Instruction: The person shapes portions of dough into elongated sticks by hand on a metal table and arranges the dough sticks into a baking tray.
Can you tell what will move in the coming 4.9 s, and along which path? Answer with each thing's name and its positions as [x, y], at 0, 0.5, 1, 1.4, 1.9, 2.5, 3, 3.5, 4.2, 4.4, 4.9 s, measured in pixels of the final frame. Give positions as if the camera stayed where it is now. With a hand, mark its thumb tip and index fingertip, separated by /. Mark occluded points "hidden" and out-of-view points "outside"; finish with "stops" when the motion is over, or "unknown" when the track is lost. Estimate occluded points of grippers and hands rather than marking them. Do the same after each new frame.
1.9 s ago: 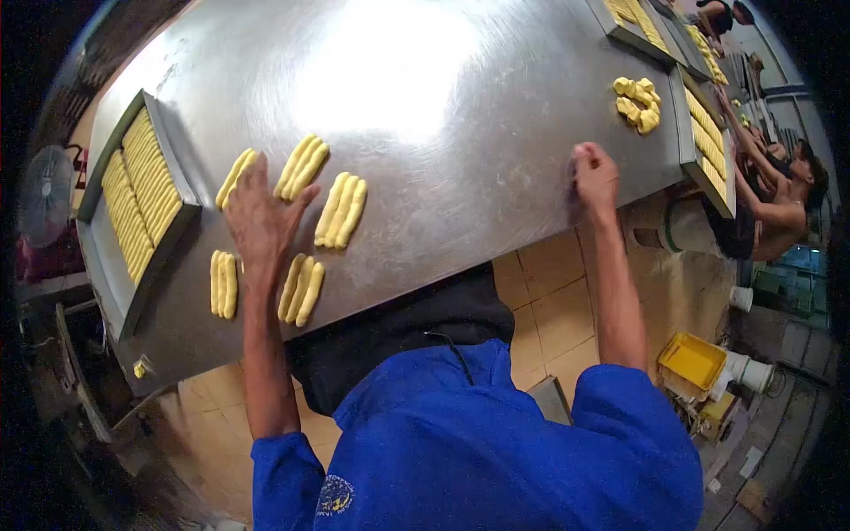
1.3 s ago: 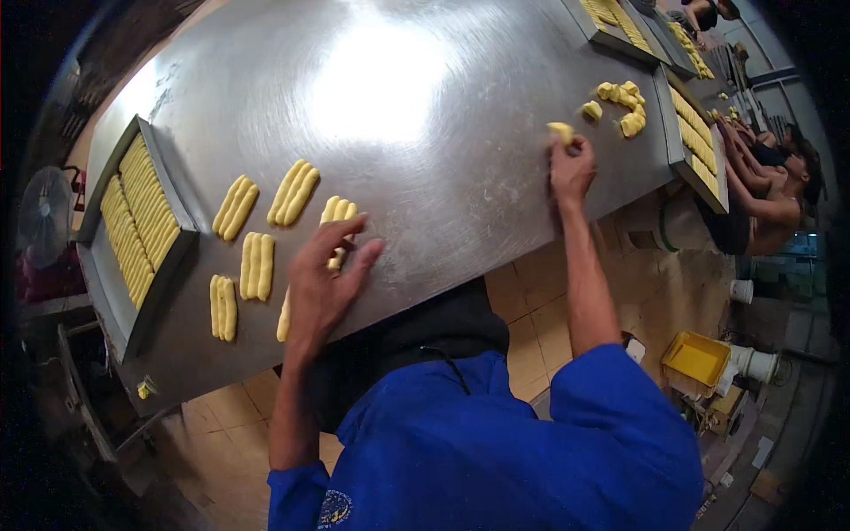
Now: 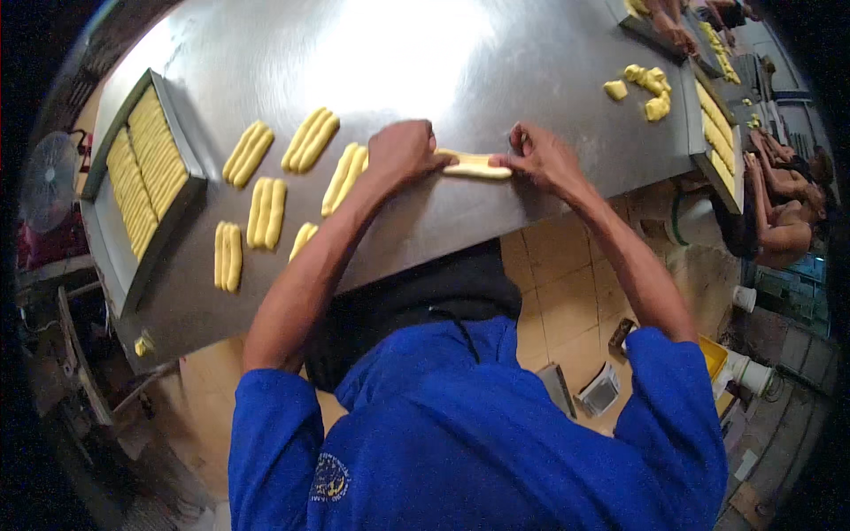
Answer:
yellow dough piece: [615, 90] [615, 90] [615, 90] [615, 90] [615, 90] [615, 90] [492, 77] [466, 120] [488, 127] [481, 131] [480, 128]
left hand: [450, 162]/[422, 152] [471, 157]/[433, 154] [472, 160]/[427, 157] [467, 155]/[421, 145] [457, 148]/[421, 139] [451, 140]/[422, 140] [456, 94]/[444, 88] [457, 107]/[464, 110] [467, 118]/[441, 111] [474, 120]/[441, 113] [480, 122]/[438, 115]
right hand: [493, 165]/[512, 149] [489, 165]/[506, 154] [487, 159]/[508, 155] [485, 152]/[504, 147] [481, 155]/[502, 152] [598, 105]/[588, 113] [489, 85]/[494, 75] [477, 114]/[465, 107] [506, 121]/[526, 117] [492, 125]/[511, 119] [495, 116]/[517, 119]

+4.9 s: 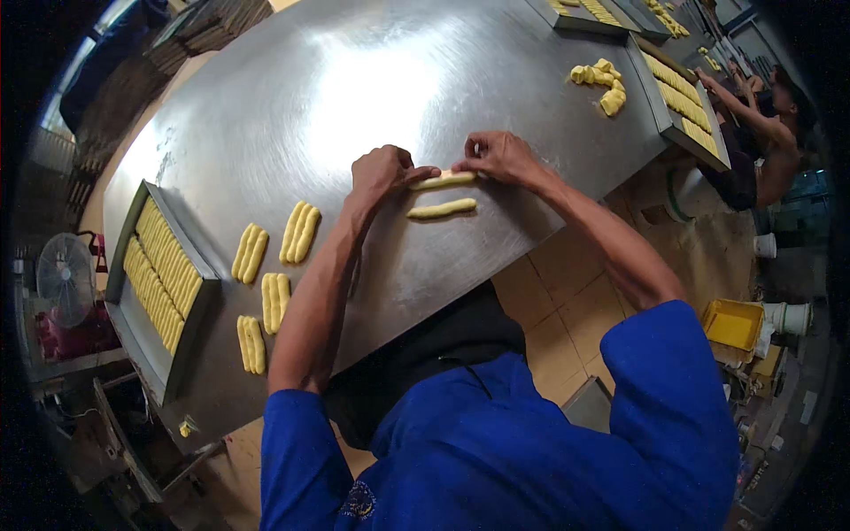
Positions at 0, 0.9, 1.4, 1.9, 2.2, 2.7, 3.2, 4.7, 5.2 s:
left hand: [442, 174]/[404, 176] [436, 163]/[394, 172] [428, 192]/[389, 197] [429, 196]/[388, 198] [417, 183]/[413, 156] [416, 200]/[419, 186] [450, 223]/[441, 180] [428, 147]/[431, 148] [426, 167]/[396, 169]
right hand: [455, 163]/[477, 158] [449, 162]/[470, 154] [458, 180]/[486, 181] [451, 191]/[476, 184] [471, 166]/[475, 152] [478, 190]/[468, 183] [581, 123]/[582, 136] [439, 149]/[436, 147] [457, 159]/[475, 151]

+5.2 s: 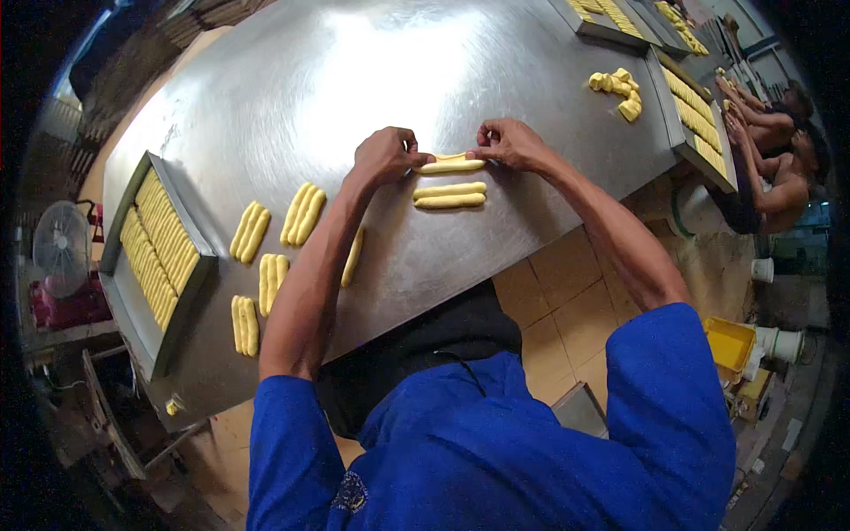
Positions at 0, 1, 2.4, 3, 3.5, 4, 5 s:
yellow dough piece: [450, 200] [450, 200] [450, 200] [449, 200] [418, 145] [292, 165] [292, 165]
yellow dough piece: [450, 190] [450, 190] [450, 190] [448, 189] [409, 137] [285, 161] [285, 161]
yellow dough piece: [450, 163] [443, 158] [449, 153] [449, 180] [401, 129] [278, 157] [278, 157]
left hand: [436, 161]/[404, 161] [438, 151]/[401, 151] [422, 157]/[427, 138] [438, 204]/[432, 175] [409, 218]/[375, 172] [292, 207]/[264, 191] [339, 191]/[332, 171]
right hand: [467, 156]/[486, 149] [447, 151]/[468, 142] [474, 151]/[471, 147] [477, 196]/[467, 167] [411, 122]/[411, 111] [316, 120]/[324, 99] [603, 106]/[602, 114]

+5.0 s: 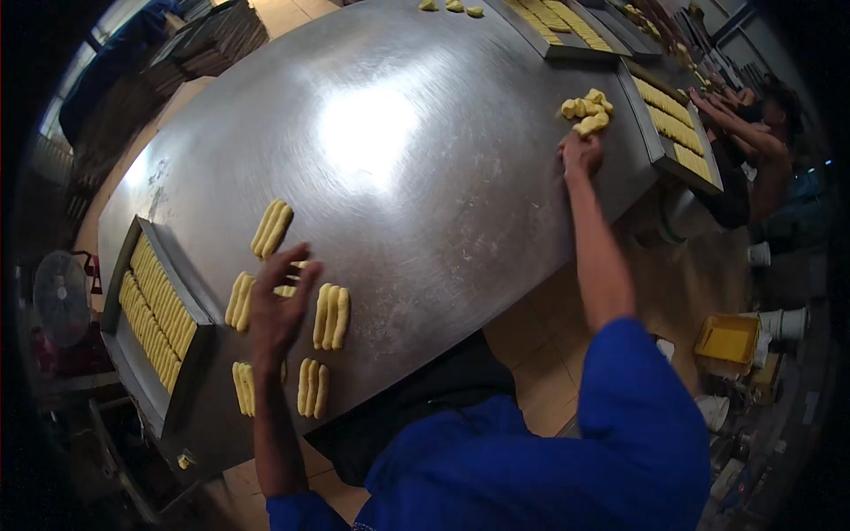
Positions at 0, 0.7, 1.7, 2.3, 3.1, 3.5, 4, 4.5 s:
yellow dough piece: [588, 126] [396, 278] [437, 258] [437, 255] [436, 248] [437, 242] stops
yellow dough piece: hidden hidden hidden hidden hidden hidden [576, 125] [413, 198]
left hand: [334, 256]/[326, 234] [402, 255]/[412, 248] [422, 253]/[397, 250] [431, 248]/[394, 248] [429, 237]/[390, 239] [425, 230]/[389, 233] [401, 219]/[374, 243] [397, 207]/[399, 190]
right hand: [602, 133]/[602, 141] [424, 263]/[421, 245] [458, 243]/[476, 230] [445, 243]/[463, 224] [441, 233]/[464, 222] [443, 223]/[465, 215] [579, 124]/[583, 143] [408, 215]/[414, 190]

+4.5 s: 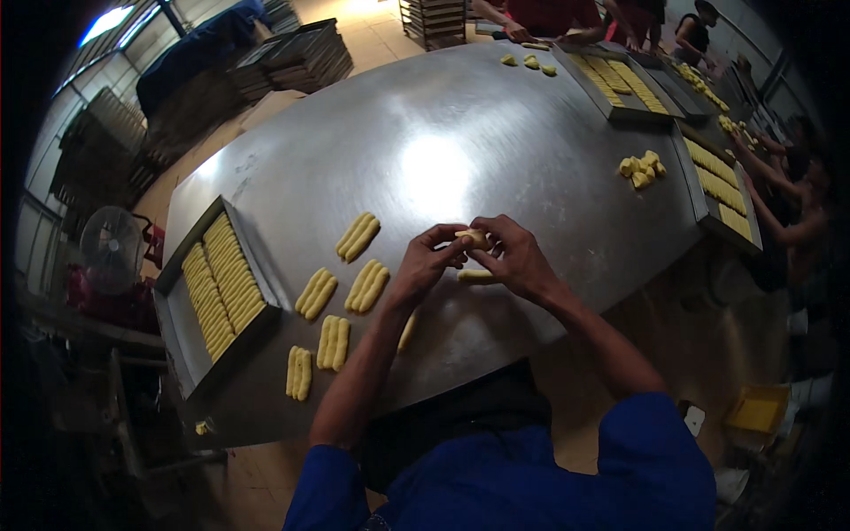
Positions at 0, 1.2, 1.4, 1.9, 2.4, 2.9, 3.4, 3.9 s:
yellow dough piece: [473, 239] [491, 252] [491, 250] [483, 252] [483, 248] [482, 245] [487, 244] [488, 263]
left hand: [467, 238]/[467, 227] [476, 249]/[454, 246] [477, 244]/[457, 246] [487, 248]/[453, 245] [485, 241]/[451, 240] [476, 235]/[446, 237] [466, 236]/[454, 227] [468, 267]/[470, 256]
right hand: [476, 246]/[481, 227] [509, 243]/[522, 234] [511, 238]/[521, 233] [494, 240]/[512, 232] [493, 236]/[511, 230] [488, 236]/[506, 230] [506, 231]/[509, 228] [511, 258]/[509, 254]

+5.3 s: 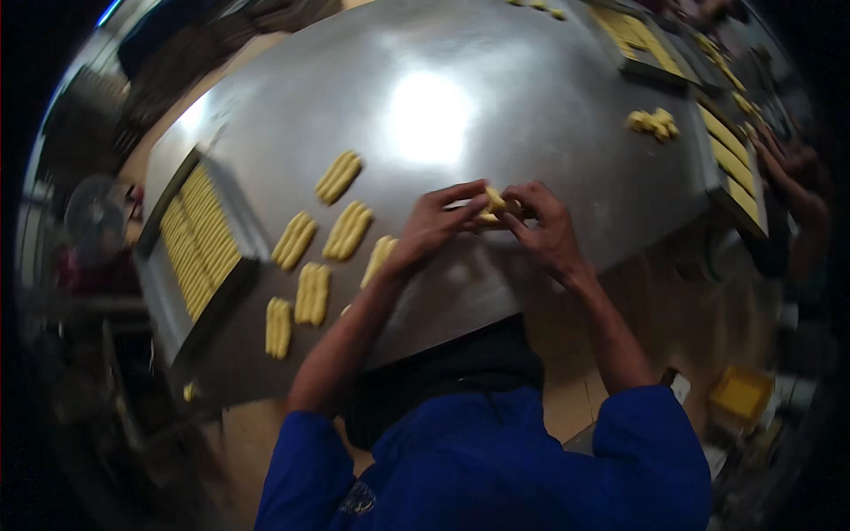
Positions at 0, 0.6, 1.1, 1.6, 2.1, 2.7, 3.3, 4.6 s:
yellow dough piece: [495, 200] [477, 216] [471, 186] [479, 187] [489, 190] [483, 183] [480, 182] [484, 200]
left hand: [487, 198]/[481, 191] [472, 207]/[474, 192] [464, 181]/[441, 181] [474, 180]/[446, 176] [482, 188]/[449, 185] [481, 180]/[441, 174] [476, 175]/[435, 174] [460, 208]/[463, 198]
right hand: [505, 206]/[510, 188] [489, 201]/[481, 204] [480, 187]/[489, 170] [489, 183]/[506, 167] [491, 181]/[510, 175] [487, 173]/[507, 166] [487, 167]/[507, 165] [515, 200]/[504, 192]

